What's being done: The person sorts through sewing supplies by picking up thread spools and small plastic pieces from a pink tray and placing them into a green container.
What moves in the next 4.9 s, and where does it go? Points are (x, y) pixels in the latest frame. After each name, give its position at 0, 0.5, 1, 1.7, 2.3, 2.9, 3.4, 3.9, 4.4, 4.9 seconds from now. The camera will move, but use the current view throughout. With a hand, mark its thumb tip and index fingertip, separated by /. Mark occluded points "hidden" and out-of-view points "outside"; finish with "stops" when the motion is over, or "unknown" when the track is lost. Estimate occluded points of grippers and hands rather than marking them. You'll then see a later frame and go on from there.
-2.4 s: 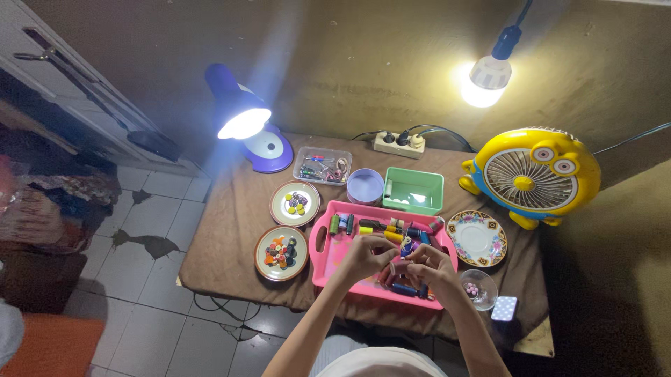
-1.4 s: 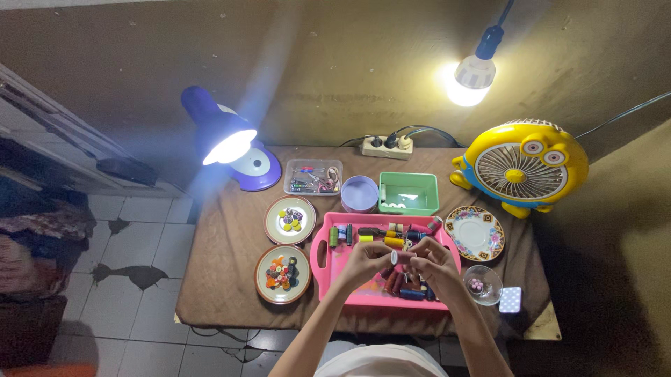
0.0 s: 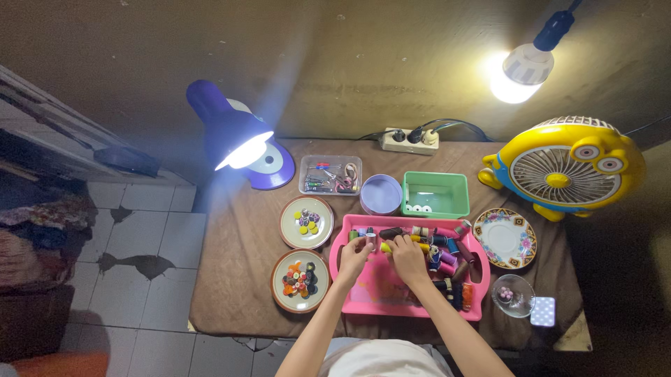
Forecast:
small lavender thread spool: (370, 238) (376, 233) (379, 214) (363, 186) (365, 186) (368, 182) stops
small yellow thread spool: (386, 247) (390, 234) (390, 215) (378, 182) stops
small pale blue thread spool: (361, 234) (361, 234) (361, 234) (361, 234) (361, 234) (361, 234) (361, 234) (370, 241) (379, 248) (390, 256)
left hand: (371, 245)/(370, 239) (374, 237)/(376, 231) (378, 219)/(378, 209) (366, 186)/(361, 179) (367, 188)/(363, 177) (360, 188)/(365, 174) (362, 194)/(364, 179) (361, 209)/(358, 192) (357, 245)/(357, 230) (387, 270)/(390, 248)
right hand: (388, 256)/(387, 243) (393, 238)/(393, 228) (390, 219)/(390, 209) (377, 183)/(379, 177) (369, 184)/(374, 188) (371, 182)/(375, 190) (375, 185)/(378, 180) (378, 202)/(377, 198) (377, 253)/(376, 249) (389, 260)/(389, 250)

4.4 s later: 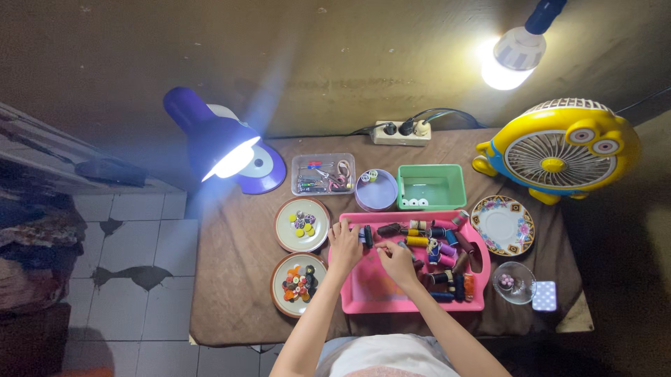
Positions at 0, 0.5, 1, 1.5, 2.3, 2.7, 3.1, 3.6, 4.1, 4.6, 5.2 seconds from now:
small pale blue thread spool: (383, 243) (394, 253) (431, 253) (447, 229) (425, 249) (409, 261) (390, 262) (386, 253) (382, 245) (382, 250) hidden
dark teal thread spool: (450, 237) (450, 237) (450, 237) (450, 239) (450, 243) (431, 251) (420, 260) (407, 259) (408, 245) (407, 242) (422, 251)
left hand: (359, 242)/(358, 227) (392, 267)/(393, 245) (428, 267)/(429, 246) (452, 234)/(454, 214) (436, 259)/(423, 237) (424, 272)/(410, 250) (404, 269)/(390, 250) (385, 259)/(385, 245) (390, 256)/(379, 241) (396, 255)/(385, 234) (392, 251)/(391, 251)
right hand: (380, 249)/(379, 244) (392, 256)/(392, 245) (443, 256)/(439, 255) (455, 232)/(466, 226) (459, 242)/(451, 236) (442, 245)/(435, 245) (403, 261)/(405, 262) (388, 260)/(396, 248) (392, 242)/(393, 243) (394, 237)/(390, 238) (422, 236)/(408, 241)

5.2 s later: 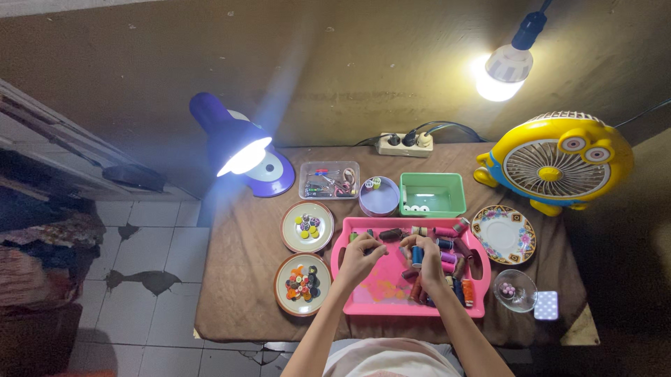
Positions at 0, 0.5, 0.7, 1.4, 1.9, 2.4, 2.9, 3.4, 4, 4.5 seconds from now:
dark teal thread spool: (416, 254) (403, 247) (400, 255) (391, 282) (392, 266) (400, 273) (397, 295) (401, 274) (394, 262) (394, 281)
left hand: (385, 250)/(384, 251) (395, 256)/(393, 253) (393, 256)/(392, 252) (382, 283)/(383, 278) (384, 270)/(385, 269) (395, 290)/(394, 288) (391, 284)/(391, 284) (398, 287)/(397, 286) (391, 267)/(389, 262) (390, 280)/(387, 277)
right hand: (416, 240)/(403, 245) (407, 253)/(398, 241) (400, 259)/(394, 247) (395, 279)/(391, 275) (398, 265)/(394, 261) (400, 275)/(399, 268) (400, 294)/(399, 286) (407, 283)/(406, 272) (404, 270)/(404, 259) (398, 284)/(397, 276)

